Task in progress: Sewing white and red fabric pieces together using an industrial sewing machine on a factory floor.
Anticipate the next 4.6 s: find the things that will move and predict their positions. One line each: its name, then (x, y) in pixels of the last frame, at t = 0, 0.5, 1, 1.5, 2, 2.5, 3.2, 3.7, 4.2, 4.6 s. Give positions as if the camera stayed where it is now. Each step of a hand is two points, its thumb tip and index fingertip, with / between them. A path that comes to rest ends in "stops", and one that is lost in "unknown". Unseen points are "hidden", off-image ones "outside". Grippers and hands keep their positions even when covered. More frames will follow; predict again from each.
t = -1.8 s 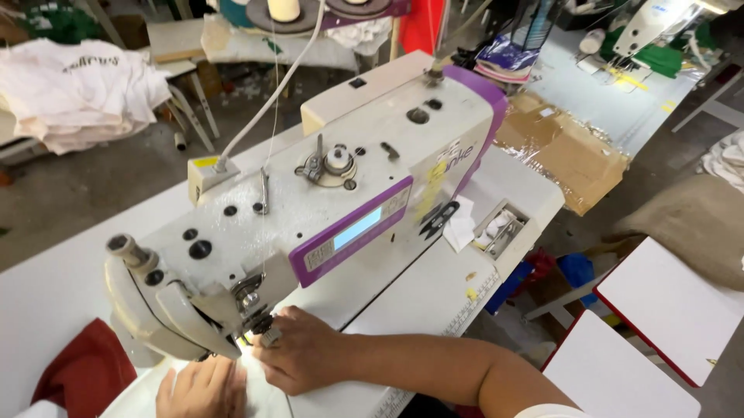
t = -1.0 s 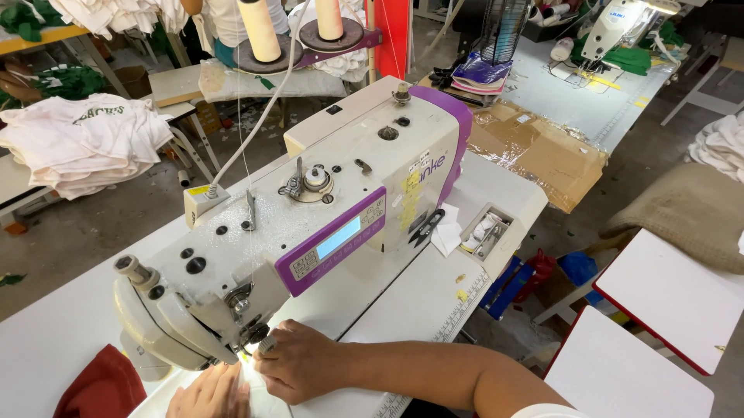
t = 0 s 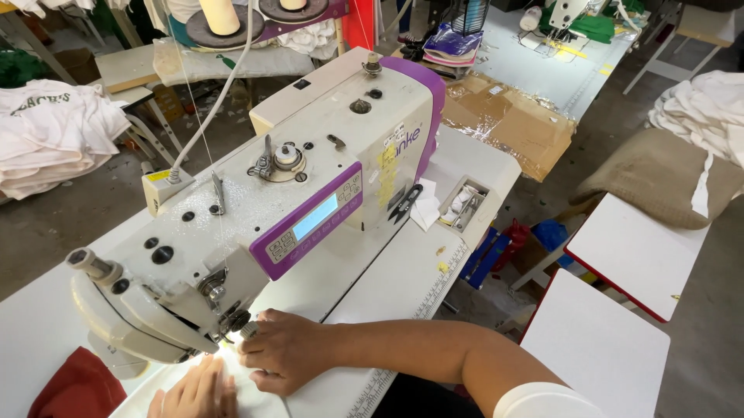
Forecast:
white shirt with red cuffs: (139, 402) (139, 403) outside outside outside outside outside outside stops
left hand: (226, 376)/(217, 359) (237, 370)/(226, 352) (225, 378)/(204, 365) (222, 380)/(212, 364) (225, 378)/(218, 367) (226, 379)/(221, 372) (224, 375)/(217, 369) (218, 384)/(210, 363) (223, 387)/(217, 365) (215, 386)/(211, 367)
right hand: (251, 370)/(253, 364) (253, 380)/(265, 375) (242, 375)/(245, 369) (235, 372)/(232, 370) (237, 367)/(226, 364) (235, 363)/(237, 362) (230, 362)/(241, 359) (234, 372)/(226, 368) (226, 384)/(222, 381) (220, 384)/(217, 381)

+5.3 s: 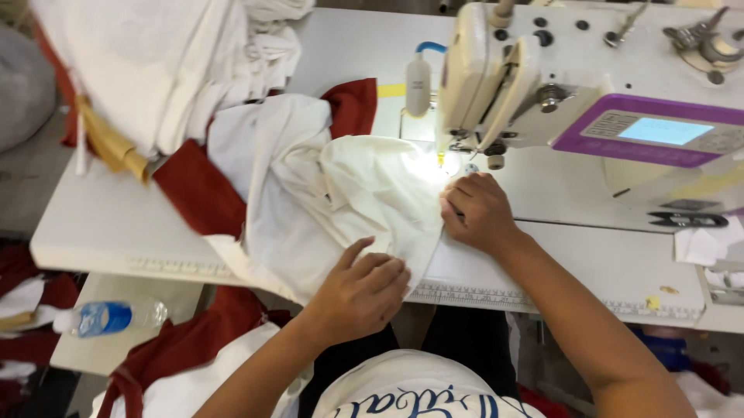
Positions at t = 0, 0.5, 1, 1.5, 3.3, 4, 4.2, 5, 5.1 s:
white shirt with red cuffs: (314, 203) (339, 210) (339, 207) (345, 203) (386, 175) (358, 193) (357, 195) (337, 195) (331, 188)
black thread snips: (688, 219) (688, 219) (688, 219) (688, 219) (685, 208) (729, 258) (718, 240) (420, 177) (422, 169)
left hand: (406, 288)/(406, 280) (346, 212)/(349, 201) (374, 154)/(380, 158) (367, 147)/(374, 161) (372, 158)/(368, 165) (380, 165)/(379, 165) (385, 163)/(383, 162) (398, 150)/(402, 150) (399, 151)/(400, 152)
right hand: (439, 197)/(448, 204) (463, 223)/(468, 227) (467, 221)/(470, 227) (475, 220)/(475, 221) (700, 222)/(693, 217) outside (737, 252)/(736, 257) (434, 180)/(431, 175) (424, 168)/(424, 162)

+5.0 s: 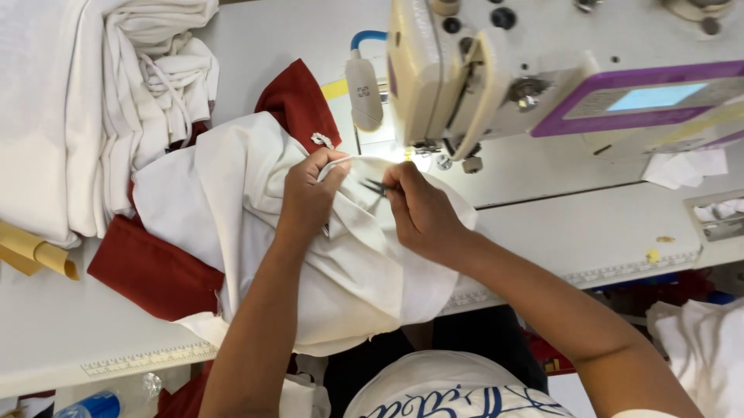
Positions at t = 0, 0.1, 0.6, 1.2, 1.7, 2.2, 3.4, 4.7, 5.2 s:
white shirt with red cuffs: (291, 232) (282, 225) (282, 209) (282, 204) (283, 205) stops
black thread snips: (378, 187) (375, 171) (371, 161) (370, 167) (370, 165) (371, 168) (371, 175) (372, 168) (382, 163)
left hand: (346, 164)/(351, 162) (347, 165)/(349, 164) (354, 172)/(360, 177) (352, 170)/(357, 179) (352, 169)/(357, 179) (355, 172)/(361, 180) stops
right hand: (393, 190)/(389, 186) (380, 177)/(378, 170) (370, 177)/(383, 179) (372, 184)/(387, 187) (372, 180)/(388, 188) (373, 185)/(389, 190) (374, 193)/(383, 195) (374, 181)/(385, 187) (380, 181)/(387, 175)

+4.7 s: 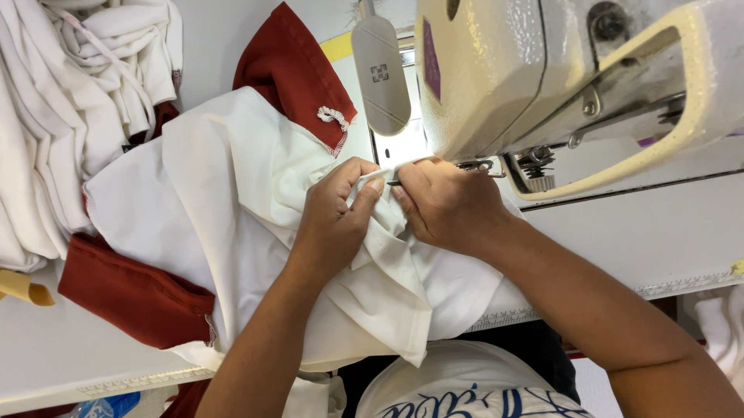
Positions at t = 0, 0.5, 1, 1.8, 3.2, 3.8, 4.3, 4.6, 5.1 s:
black thread snips: (398, 183) (412, 177) (403, 180) (401, 180) (405, 180) (406, 186) (422, 184) (430, 182) (429, 186)
right hand: (397, 186)/(410, 189) (405, 187)/(412, 173) (398, 188)/(418, 187) (402, 189)/(419, 193) (403, 187)/(422, 191) (405, 197)/(414, 194) (400, 195)/(414, 189) (409, 187)/(409, 199) (406, 185)/(405, 195)

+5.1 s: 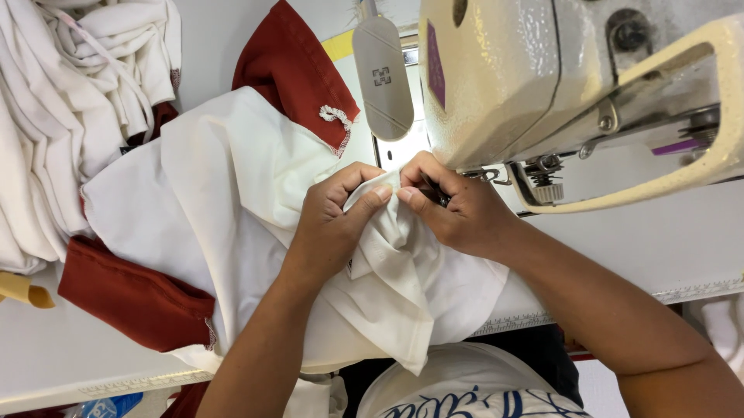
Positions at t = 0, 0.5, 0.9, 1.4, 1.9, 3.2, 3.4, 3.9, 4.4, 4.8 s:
black thread snips: (431, 190) (419, 194) (408, 189) (406, 191) (404, 196) (437, 215) (440, 200) stops
left hand: (388, 184)/(396, 190) (385, 183)/(393, 185) (386, 182)/(394, 186) (386, 184)/(394, 186) (385, 181)/(392, 184) (387, 199)/(393, 204) (374, 198)/(379, 197) (377, 199)/(391, 201) (370, 197)/(382, 202) (377, 192)/(392, 203)
right hand: (407, 190)/(407, 200) (403, 208)/(406, 194) (404, 200)/(412, 202) (405, 201)/(414, 201) (406, 205)/(415, 205) (400, 217)/(397, 161) (406, 194)/(409, 200) stops

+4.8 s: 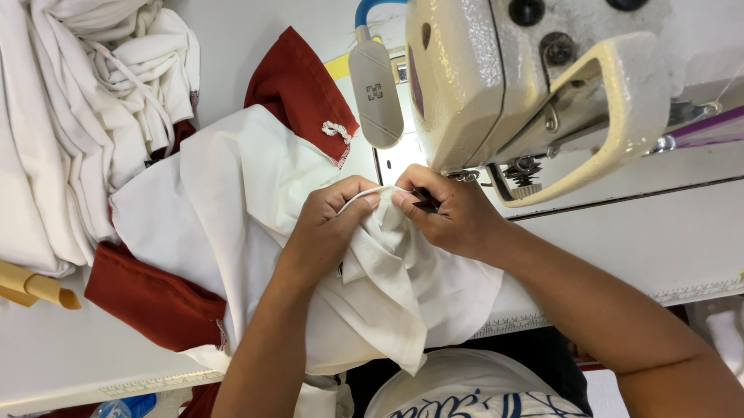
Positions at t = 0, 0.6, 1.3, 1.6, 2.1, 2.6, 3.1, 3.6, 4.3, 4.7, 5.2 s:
white shirt with red cuffs: (291, 237) (312, 280) (312, 275) (314, 270) (320, 278) (305, 291) hidden hidden hidden outside outside
black thread snips: (425, 201) (410, 198) (391, 196) (390, 195) (394, 190) (511, 275) outside outside stops
left hand: (376, 197)/(390, 208) (378, 209)/(380, 215) (373, 201)/(372, 203) (373, 199)/(374, 200) (373, 195)/(374, 198) (362, 180)/(361, 169) unknown
right hand: (401, 195)/(403, 204) (397, 202)/(400, 202) (397, 212)/(402, 202) (397, 210)/(402, 202) (402, 206)/(405, 200) (530, 302)/(520, 275) outside (656, 285)/(670, 258) (584, 287)/(576, 260) (439, 247)/(404, 215) (534, 335)/(530, 327)

